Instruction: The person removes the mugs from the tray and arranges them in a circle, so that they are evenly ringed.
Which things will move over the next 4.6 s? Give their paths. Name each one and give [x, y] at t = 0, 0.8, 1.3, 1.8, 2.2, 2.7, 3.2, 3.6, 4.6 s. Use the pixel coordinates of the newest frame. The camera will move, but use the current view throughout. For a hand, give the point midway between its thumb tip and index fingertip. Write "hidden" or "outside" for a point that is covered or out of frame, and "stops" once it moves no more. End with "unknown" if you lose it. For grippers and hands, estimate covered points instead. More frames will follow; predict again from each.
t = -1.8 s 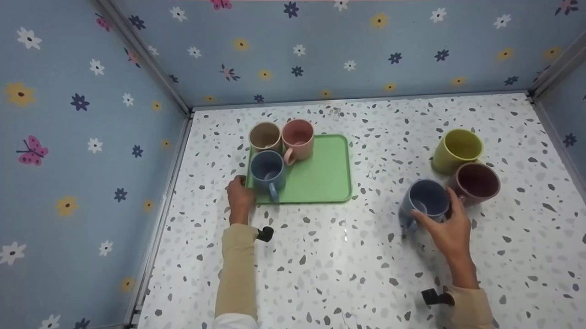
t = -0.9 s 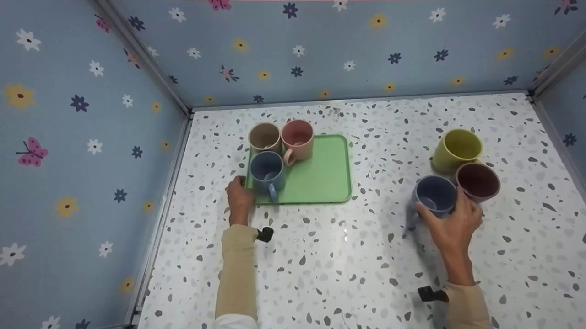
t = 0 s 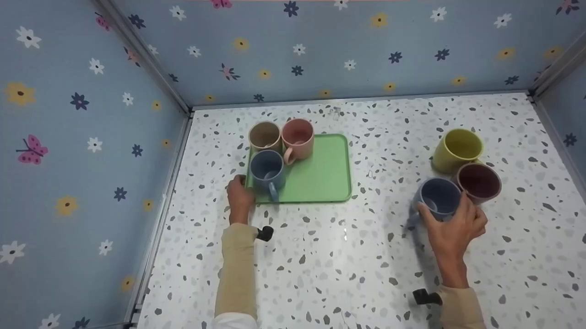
right hand: [432, 193] [436, 194] [439, 190] [419, 174] [389, 162] [341, 159] [302, 162] [281, 160] [260, 162]

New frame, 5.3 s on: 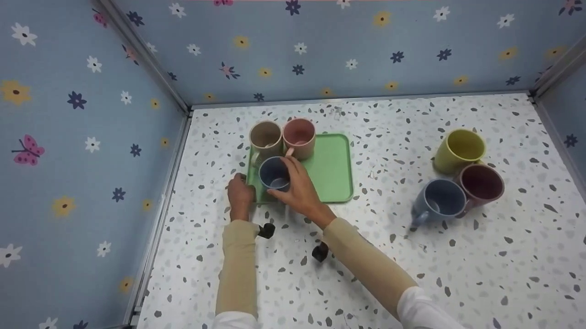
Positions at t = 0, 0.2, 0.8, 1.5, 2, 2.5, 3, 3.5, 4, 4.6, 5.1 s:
blue mug: [276, 176] [283, 179] [306, 175] [338, 177] [366, 180] [379, 185] [381, 189] [385, 191] [393, 192] [398, 190] [399, 188]
right hand: [269, 169] [276, 171] [299, 167] [330, 171] [357, 174] [371, 179] [375, 182] [379, 184] [387, 186] [394, 183] [394, 181]

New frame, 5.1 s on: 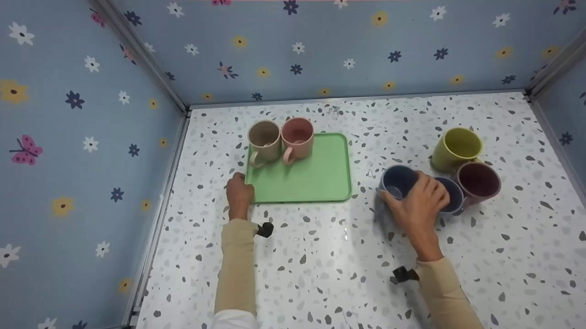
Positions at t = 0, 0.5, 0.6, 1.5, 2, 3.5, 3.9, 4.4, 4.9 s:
right hand: [393, 179] [394, 175] [395, 174] [392, 163] [364, 144] [303, 131] [297, 127] [295, 126] [300, 129]

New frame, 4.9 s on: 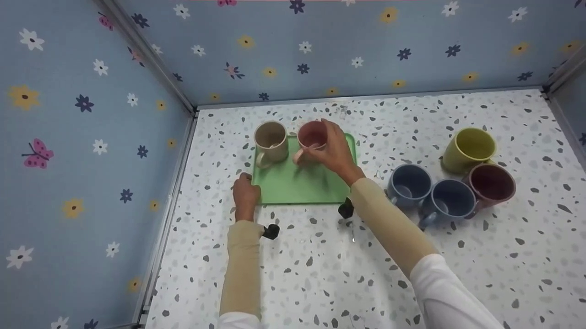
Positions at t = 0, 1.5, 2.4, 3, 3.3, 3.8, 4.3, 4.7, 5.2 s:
pink mug: [312, 140] [371, 143] [394, 150] [401, 151] stops
right hand: [307, 130] [367, 130] [390, 137] [397, 140] [398, 142] [396, 142] [395, 138] [378, 129] [343, 121]

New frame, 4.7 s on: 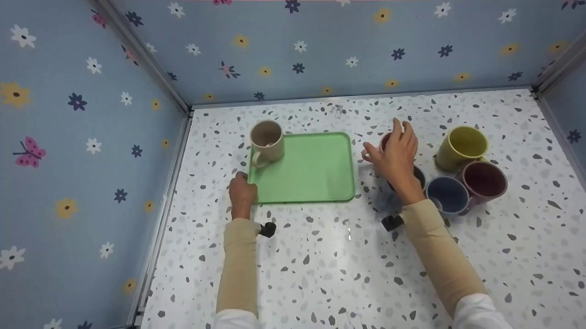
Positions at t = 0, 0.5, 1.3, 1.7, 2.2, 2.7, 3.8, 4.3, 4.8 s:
right hand: [373, 127] [338, 119] [306, 120] [287, 128] [279, 131] [274, 130] [265, 130] [261, 130] [260, 129]

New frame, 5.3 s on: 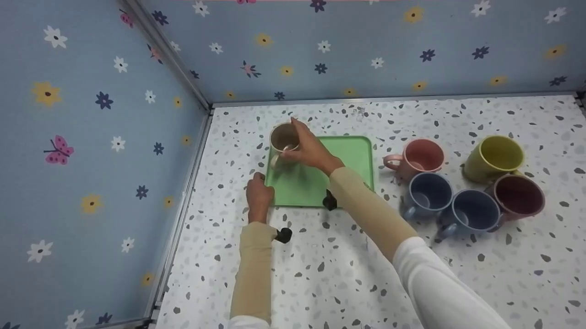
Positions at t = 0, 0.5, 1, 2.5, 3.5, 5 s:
beige mug: [286, 143] [288, 144] [290, 145] [302, 142] [321, 129] [373, 114]

